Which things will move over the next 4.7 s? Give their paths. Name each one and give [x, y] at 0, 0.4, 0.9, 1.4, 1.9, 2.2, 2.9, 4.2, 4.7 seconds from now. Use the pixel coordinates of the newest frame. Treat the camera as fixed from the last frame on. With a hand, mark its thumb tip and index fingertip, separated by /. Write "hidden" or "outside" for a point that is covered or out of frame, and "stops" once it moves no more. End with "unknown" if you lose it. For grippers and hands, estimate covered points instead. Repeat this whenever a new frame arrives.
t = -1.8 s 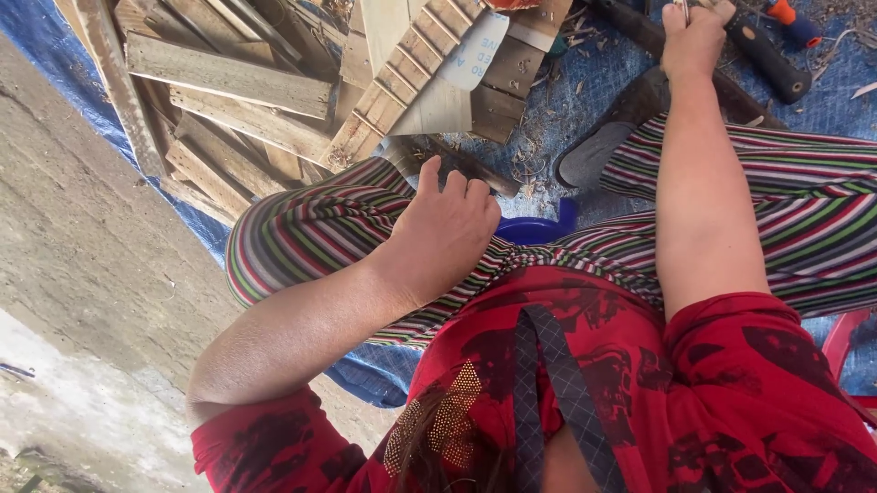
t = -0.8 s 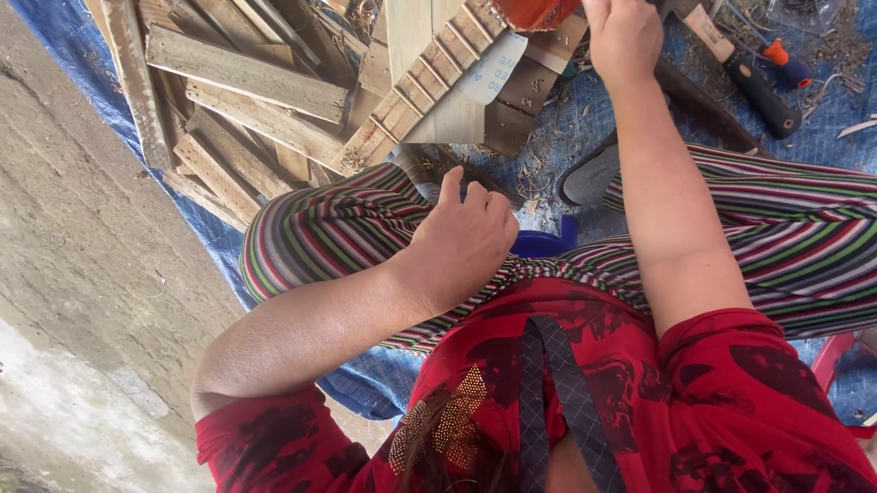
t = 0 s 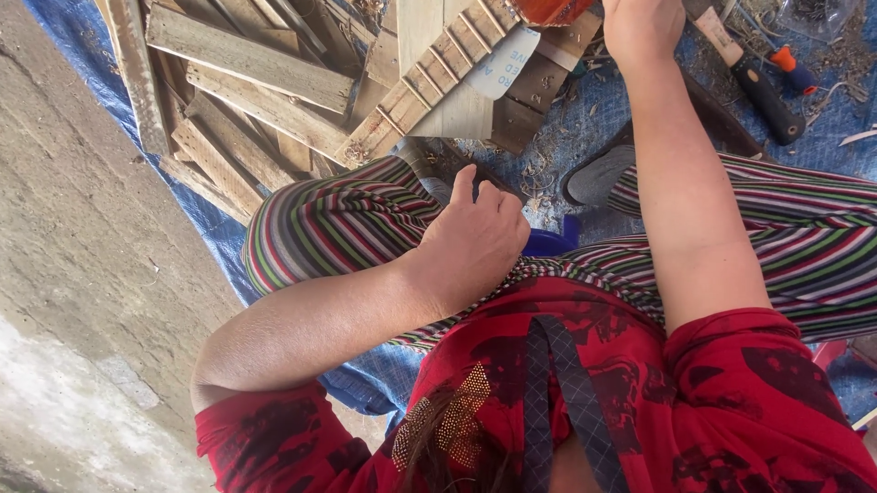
wooden-handled paintbrush: hidden hidden [597, 6] [603, 14] [585, 14] [586, 15] [588, 18] [630, 47] [580, 59]
right hand: outside outside [590, 1]/[607, 1] [598, 19]/[620, 23] [585, 24]/[615, 24] unknown

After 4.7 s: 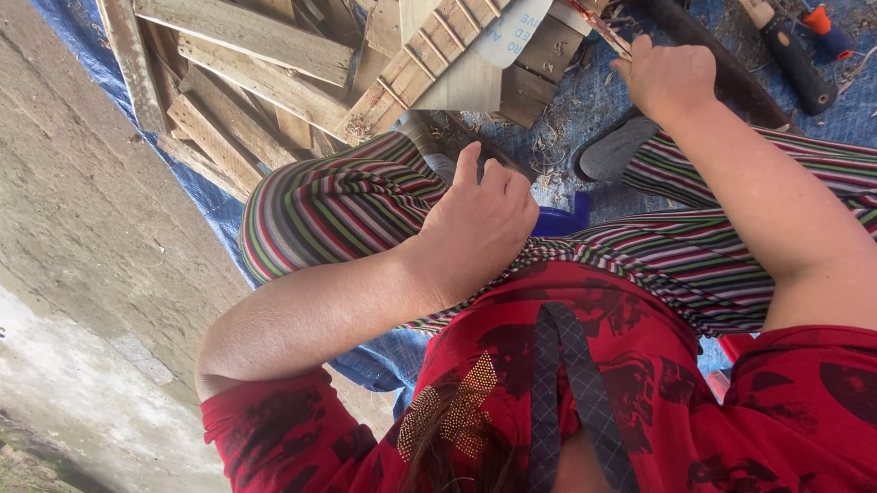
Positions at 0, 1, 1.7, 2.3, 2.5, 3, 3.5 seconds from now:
wooden-handled paintbrush: [596, 23] [579, 19] [600, 10] [607, 26] [593, 24] [652, 17] [654, 20]
right hand: [618, 58]/[653, 57] [593, 49]/[628, 50] [605, 36]/[639, 35] [622, 50]/[654, 55] [612, 48]/[643, 56] [651, 34]/[682, 40] [650, 35]/[680, 45]

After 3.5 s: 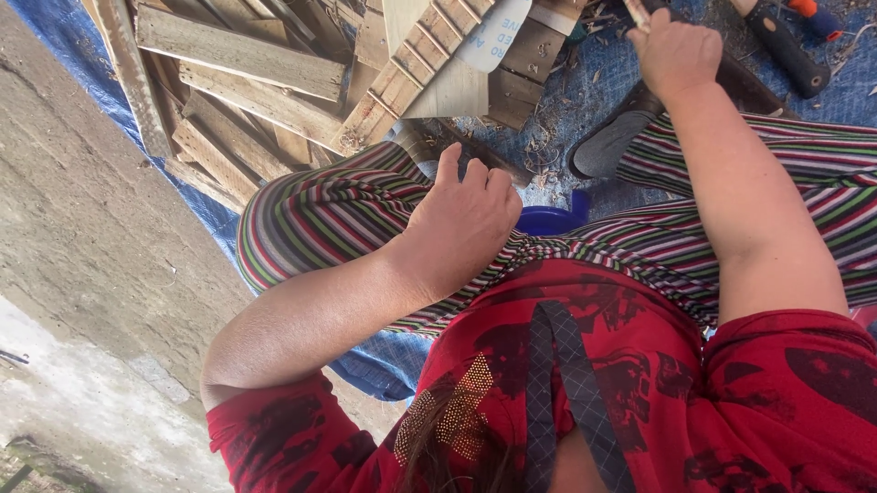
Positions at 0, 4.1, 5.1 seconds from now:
wooden-handled paintbrush: [636, 10] hidden outside

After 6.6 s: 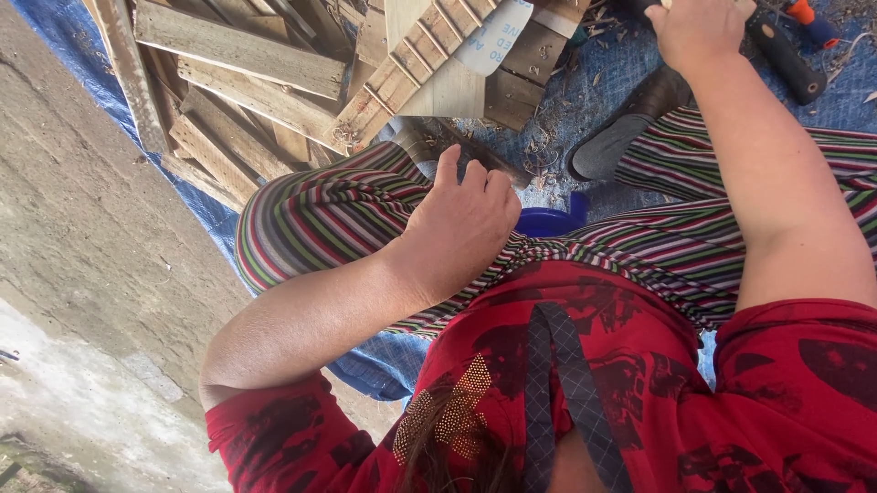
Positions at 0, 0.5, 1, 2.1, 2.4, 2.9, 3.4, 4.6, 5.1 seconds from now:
wooden-handled paintbrush: [666, 3] [573, 25] [604, 8] [626, 10] outside hidden hidden outside outside
left hand: [480, 214]/[493, 192] [482, 214]/[492, 191] [483, 214]/[492, 193] [483, 214]/[493, 196] [484, 215]/[491, 198] [484, 217]/[492, 199] [485, 219]/[494, 197] [483, 219]/[495, 194] [490, 228]/[490, 212]
right hand: [654, 9]/outside [590, 57]/[621, 55] [603, 30]/[639, 29] [629, 32]/[665, 35] [643, 8]/[667, 5] outside outside outside [710, 3]/[732, 2]

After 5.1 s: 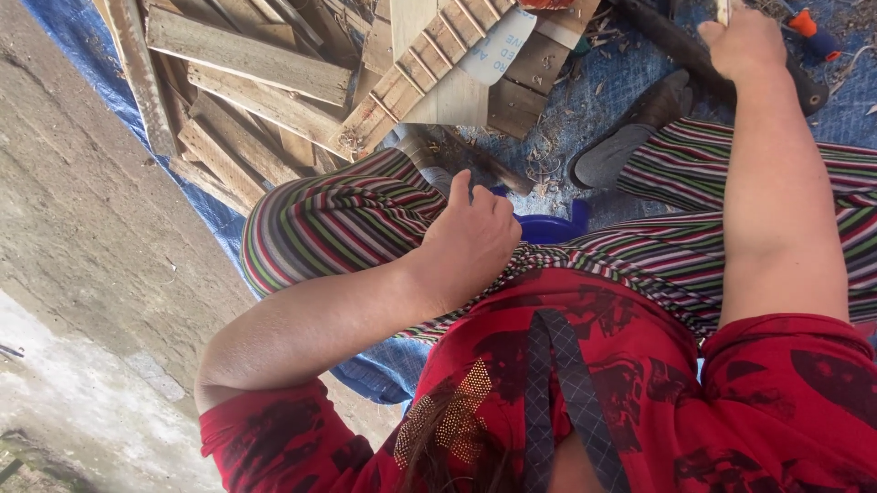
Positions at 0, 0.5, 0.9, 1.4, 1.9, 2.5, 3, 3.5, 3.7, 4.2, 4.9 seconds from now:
wooden-handled paintbrush: [724, 10] [706, 22] [701, 21] outside outside outside outside outside outside outside outside
right hand: [708, 24]/[729, 24] [693, 37]/[721, 35] [689, 35]/[712, 43] [686, 12]/[676, 35] [607, 4]/[639, 1] outside outside [612, 2]/outside outside outside [662, 12]/[692, 9]

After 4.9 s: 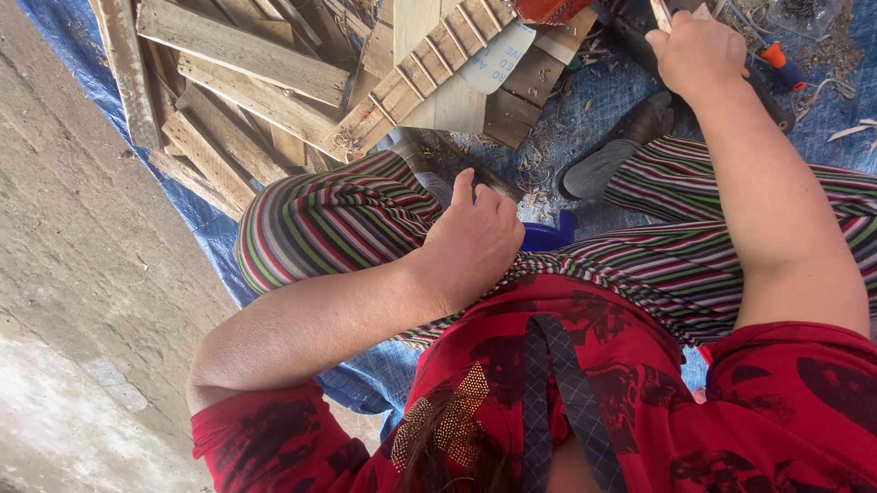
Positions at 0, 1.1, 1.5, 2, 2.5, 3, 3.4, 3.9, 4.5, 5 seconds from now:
wooden-handled paintbrush: [660, 12] [636, 27] [641, 23] [617, 23] [570, 27] [607, 38] [588, 47] outside outside outside
left hand: [490, 240]/[494, 220] [492, 235]/[495, 216] [492, 235]/[494, 218] [492, 236]/[495, 216] [493, 234]/[494, 215] [491, 235]/[494, 215] [492, 238]/[495, 216] [496, 239]/[493, 224] [523, 267]/[526, 245] [599, 407]/[645, 381]
right hand: [654, 33]/[681, 32] [637, 61]/[666, 67] [638, 55]/[665, 62] [617, 55]/[644, 60] [582, 67]/[609, 68] [611, 83]/[640, 88] [602, 81]/[630, 90] [603, 33]/[634, 32] outside [630, 13]/[658, 21]

